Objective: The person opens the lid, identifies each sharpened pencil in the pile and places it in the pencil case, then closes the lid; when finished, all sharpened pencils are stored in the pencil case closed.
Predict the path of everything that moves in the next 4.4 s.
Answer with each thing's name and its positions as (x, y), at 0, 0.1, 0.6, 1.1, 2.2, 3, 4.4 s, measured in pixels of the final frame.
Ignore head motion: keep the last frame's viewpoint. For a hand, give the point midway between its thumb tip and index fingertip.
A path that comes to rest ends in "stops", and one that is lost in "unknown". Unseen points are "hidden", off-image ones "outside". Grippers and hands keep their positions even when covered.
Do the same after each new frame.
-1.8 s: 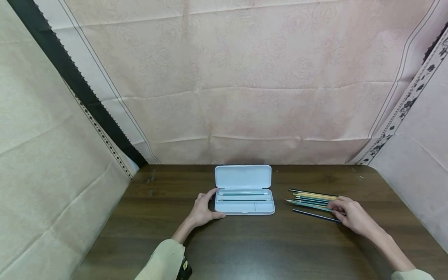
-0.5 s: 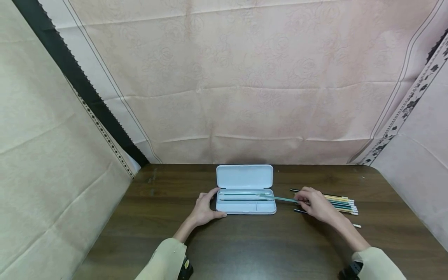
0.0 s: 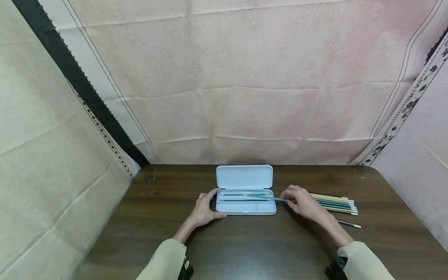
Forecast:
teal pencil: (265, 198) (262, 198) (248, 196) stops
right hand: (281, 201) (279, 201) (267, 199) (261, 198) (267, 193) (316, 203) (343, 207)

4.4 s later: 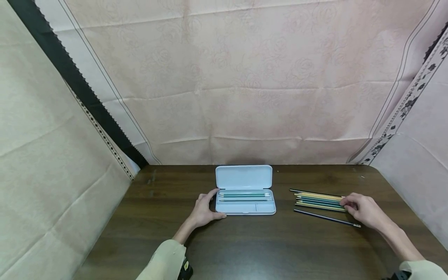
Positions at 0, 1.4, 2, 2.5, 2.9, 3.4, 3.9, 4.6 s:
teal pencil: (324, 201) (323, 202) (322, 202) (319, 200) (313, 199) (302, 198) (286, 196) (268, 196)
right hand: (342, 207) (340, 208) (339, 207) (335, 206) (329, 204) (317, 201) (301, 199) (286, 198)

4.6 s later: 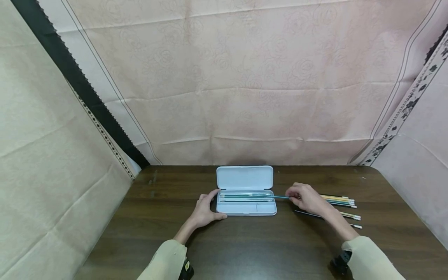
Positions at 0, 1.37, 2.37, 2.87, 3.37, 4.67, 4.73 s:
teal pencil: (269, 197) (245, 195) stops
right hand: (286, 198) (264, 197) (259, 197) (294, 193) (319, 198) (339, 202) (339, 203)

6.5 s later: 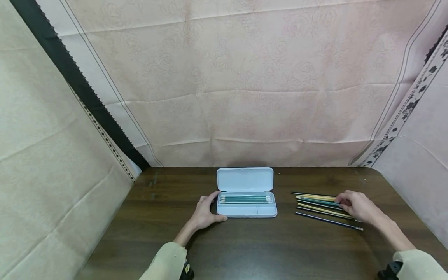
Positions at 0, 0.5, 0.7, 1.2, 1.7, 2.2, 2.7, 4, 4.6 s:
teal pencil: (321, 202) (315, 201) (311, 202) (302, 199) (286, 199) (272, 198) (258, 198) (246, 200) (246, 200)
right hand: (336, 205) (329, 205) (326, 204) (316, 202) (301, 201) (289, 200) (278, 199) (258, 200) (257, 200)

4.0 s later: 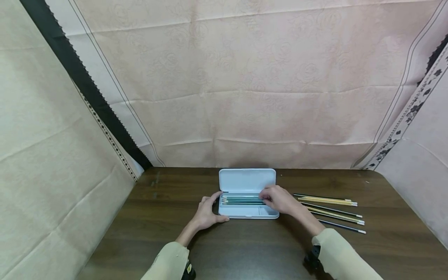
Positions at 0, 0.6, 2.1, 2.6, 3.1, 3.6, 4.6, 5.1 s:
right hand: (260, 201) (259, 201) (335, 199) (341, 202) (340, 202) (339, 203) (338, 203) (334, 202)

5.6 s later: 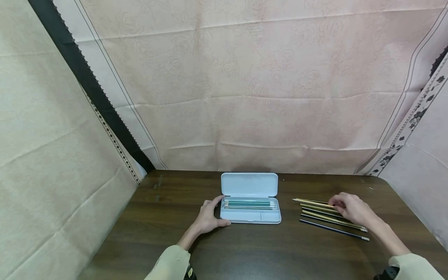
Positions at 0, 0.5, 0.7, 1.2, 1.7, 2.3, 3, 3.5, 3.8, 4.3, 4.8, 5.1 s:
yellow pencil: (318, 204) (309, 206) (306, 205) (293, 205) (277, 205) (260, 206) (250, 206) stops
right hand: (330, 207) (321, 208) (317, 208) (304, 207) (291, 207) (277, 206) (265, 207) (260, 207) (259, 208) (260, 206) (277, 182) (278, 175)

